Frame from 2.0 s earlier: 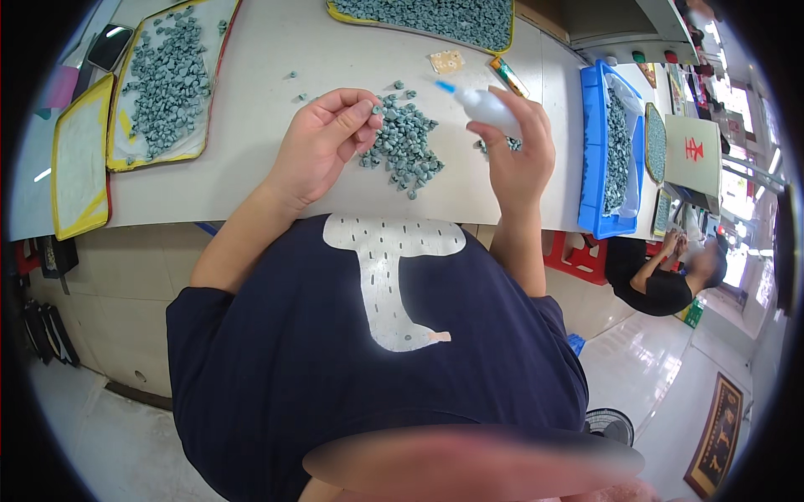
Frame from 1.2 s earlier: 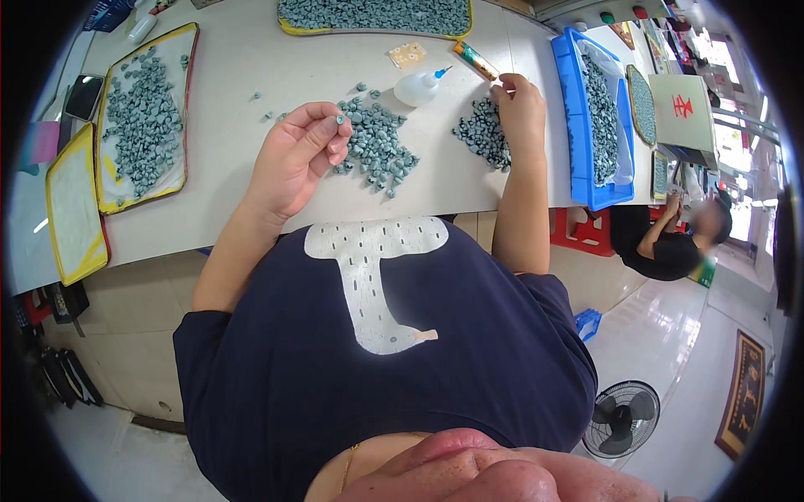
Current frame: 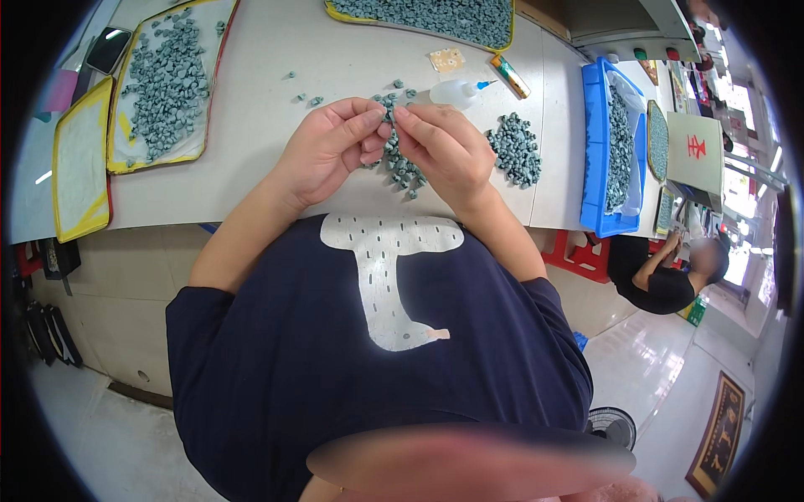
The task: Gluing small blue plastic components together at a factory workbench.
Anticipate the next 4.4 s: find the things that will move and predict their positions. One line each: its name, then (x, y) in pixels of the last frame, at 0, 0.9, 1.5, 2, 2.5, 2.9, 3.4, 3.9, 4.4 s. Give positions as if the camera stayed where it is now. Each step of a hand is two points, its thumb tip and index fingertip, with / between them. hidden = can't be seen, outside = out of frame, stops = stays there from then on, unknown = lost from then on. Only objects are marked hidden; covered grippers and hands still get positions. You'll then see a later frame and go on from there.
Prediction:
white glue bottle with blue nozzle: (454, 94) (454, 94) (454, 94) (454, 94) (467, 102) (475, 121) (448, 123) (444, 125) (489, 99)
small blue-grey plastic piece: hidden hidden hidden hidden hidden (375, 123) (355, 121) (356, 127) (361, 127)
left hand: (370, 113)/(383, 114) (370, 122)/(373, 113) (370, 128)/(370, 117) (317, 97)/(317, 85) (323, 108)/(321, 95) (363, 115)/(375, 121) (346, 108)/(355, 127) (349, 115)/(354, 129) (353, 113)/(362, 127)
right hand: (402, 124)/(400, 110) (390, 128)/(393, 116) (406, 129)/(401, 109) (500, 115)/(512, 91) (448, 114)/(464, 88) (450, 135)/(477, 101) (437, 138)/(443, 111) (438, 140)/(438, 113) (464, 114)/(485, 88)

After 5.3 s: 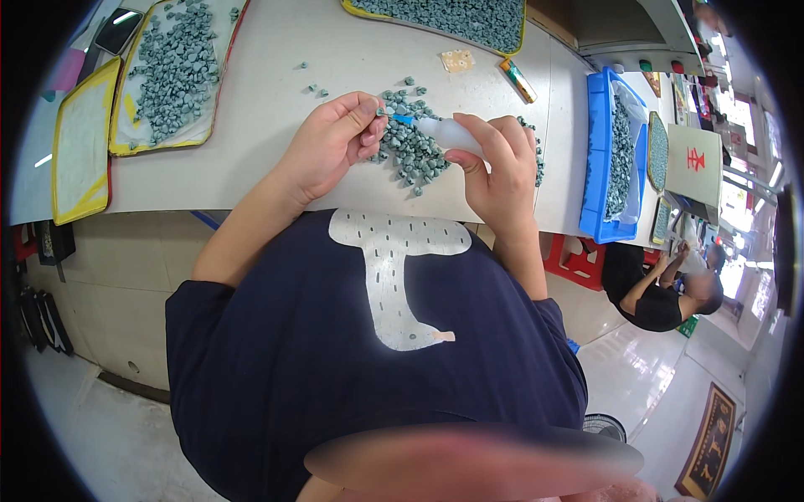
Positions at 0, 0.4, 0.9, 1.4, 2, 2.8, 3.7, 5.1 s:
white glue bottle with blue nozzle: (452, 133) (495, 116) (478, 91) (465, 87) stops
small blue-grey plastic piece: (381, 112) (387, 114) (425, 124) (417, 119) (389, 113) (390, 117) (390, 121) (386, 115)
small blue-grey plastic cap: hidden hidden hidden hidden (515, 111) (402, 118) (399, 122) (393, 114)
left hand: (371, 100)/(384, 113) (378, 103)/(388, 116) (418, 111)/(424, 126) (408, 104)/(415, 121) (378, 99)/(385, 117) (380, 103)/(391, 120) (379, 104)/(387, 125) (370, 105)/(376, 119)
right hand: (445, 151)/(461, 118) (480, 128)/(497, 102) (486, 104)/(504, 86) (539, 120)/(543, 114) (513, 118)/(513, 107) (411, 128)/(410, 105) (408, 133)/(405, 117) (392, 124)/(401, 121)

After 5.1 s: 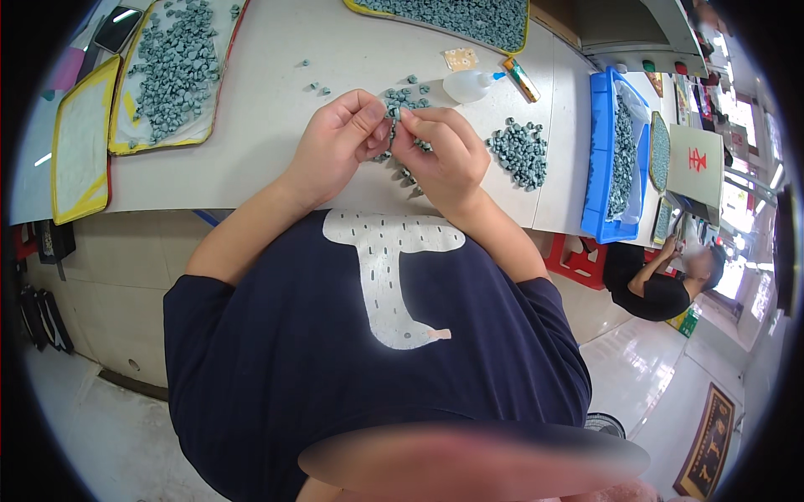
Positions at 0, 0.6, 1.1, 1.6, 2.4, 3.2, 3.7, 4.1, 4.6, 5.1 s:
small blue-grey plastic piece: (391, 113) (390, 112) (392, 114) (390, 112) (406, 114) (422, 131) hidden hidden hidden hidden
small blue-grey plastic cap: (398, 113) (397, 111) (397, 115) (395, 114) (412, 115) (426, 132) hidden hidden hidden hidden
left hand: (375, 103)/(381, 118) (375, 101)/(380, 118) (378, 105)/(380, 119) (374, 101)/(378, 117) (396, 122)/(390, 111) (405, 140)/(416, 128) (405, 121)/(407, 120) (407, 130)/(404, 128) (409, 136)/(400, 135) (412, 125)/(410, 127)
right hand: (397, 122)/(407, 120) (401, 122)/(407, 119) (400, 124)/(407, 124) (396, 123)/(403, 121) (411, 123)/(422, 121) (422, 140)/(432, 134) (432, 135)/(437, 115) (427, 141)/(429, 125) (444, 137)/(442, 122) (436, 134)/(434, 120)

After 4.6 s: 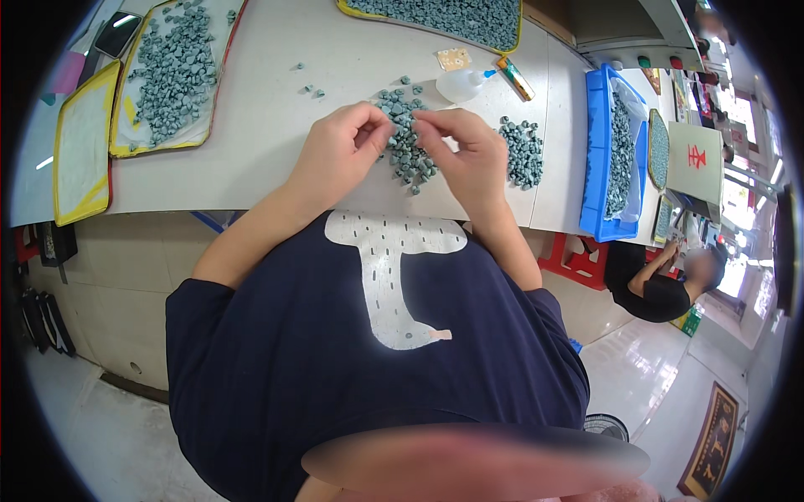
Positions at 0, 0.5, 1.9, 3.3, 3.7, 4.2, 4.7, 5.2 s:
white glue bottle with blue nozzle: (460, 84) (460, 84) (459, 85) (458, 117) (453, 118) (490, 98) (466, 91) (460, 92)
small blue-grey plastic piece: (319, 93) (319, 93) hidden (377, 121) (376, 121) (378, 118) (390, 119) (388, 125)
left hand: (389, 129)/(381, 130) (390, 118)/(389, 121) (315, 101)/(321, 83) (357, 120)/(364, 115) (355, 120)/(361, 116) (363, 124)/(365, 117) (391, 128)/(390, 115) (385, 133)/(385, 120)
right hand: (424, 129)/(421, 115) (416, 127)/(414, 114) (454, 91)/(468, 67) (458, 126)/(448, 95) (460, 126)/(441, 95) (472, 102)/(487, 75) (488, 97)/(498, 76) (507, 123)/(512, 114)

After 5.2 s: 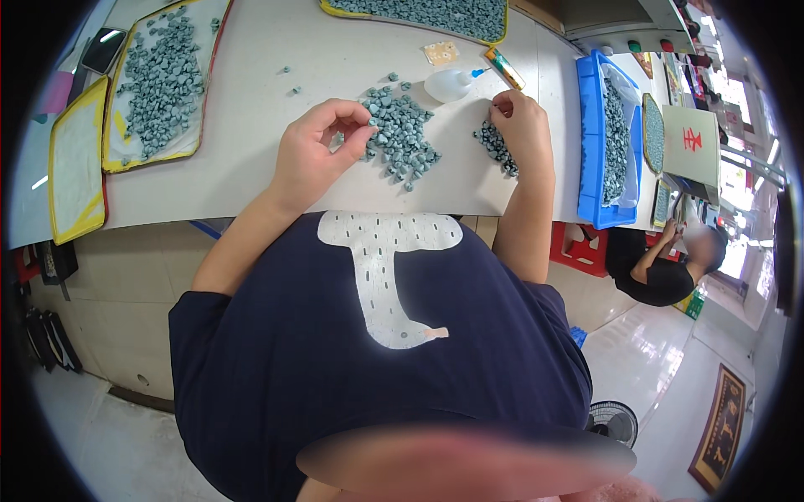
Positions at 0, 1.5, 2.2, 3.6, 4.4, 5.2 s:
small blue-grey plastic piece: (373, 123) (365, 126) (361, 130) (385, 133) (382, 128) (392, 124)
small blue-grey plastic cap: hidden (370, 124) (368, 126) (392, 133) (392, 129) (399, 125)
left hand: (367, 133)/(366, 120) (358, 134)/(355, 124) (353, 136)/(350, 125) (371, 143)/(377, 131) (369, 139)/(373, 125) (379, 134)/(383, 122)
right hand: (495, 111)/(500, 102) (382, 134)/(375, 122) (378, 136)/(375, 128) (401, 139)/(404, 133) (397, 139)/(402, 128) (403, 134)/(410, 126)

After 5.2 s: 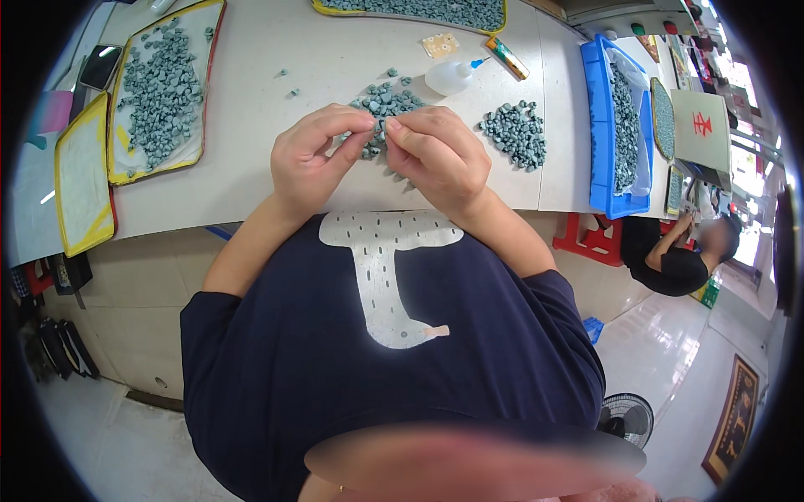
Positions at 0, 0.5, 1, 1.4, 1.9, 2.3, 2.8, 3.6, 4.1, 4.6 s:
white glue bottle with blue nozzle: (448, 77) (448, 77) (448, 77) (448, 77) (448, 77) (448, 77) (448, 77) (464, 87) (443, 107) (434, 114)
small blue-grey plastic piece: (378, 124) (381, 129) (393, 136) (397, 140) (383, 143) (386, 147) hidden hidden hidden hidden
small blue-grey plastic cap: (384, 124) (387, 129) (399, 136) (403, 140) (390, 143) (392, 146) hidden hidden hidden hidden
small blue-grey plastic piece: (294, 93) (294, 93) (294, 93) (294, 93) (294, 93) (294, 93) (317, 99) (359, 111) (357, 114) (345, 102)
left hand: (365, 135)/(368, 122) (363, 138)/(370, 128) (374, 151)/(385, 138) (383, 147)/(385, 137) (367, 151)/(367, 142) (372, 155)/(372, 149) (293, 103)/(294, 89) (356, 123)/(366, 121) (341, 114)/(360, 117) (312, 109)/(331, 107)
right hand: (390, 133)/(394, 125) (393, 135)/(398, 127) (401, 144)/(408, 138) (406, 146)/(416, 141) (397, 151)/(403, 143) (396, 153)/(404, 149) (432, 126)/(437, 110) (448, 100)/(464, 73) (417, 133)/(436, 90) (412, 139)/(418, 101)

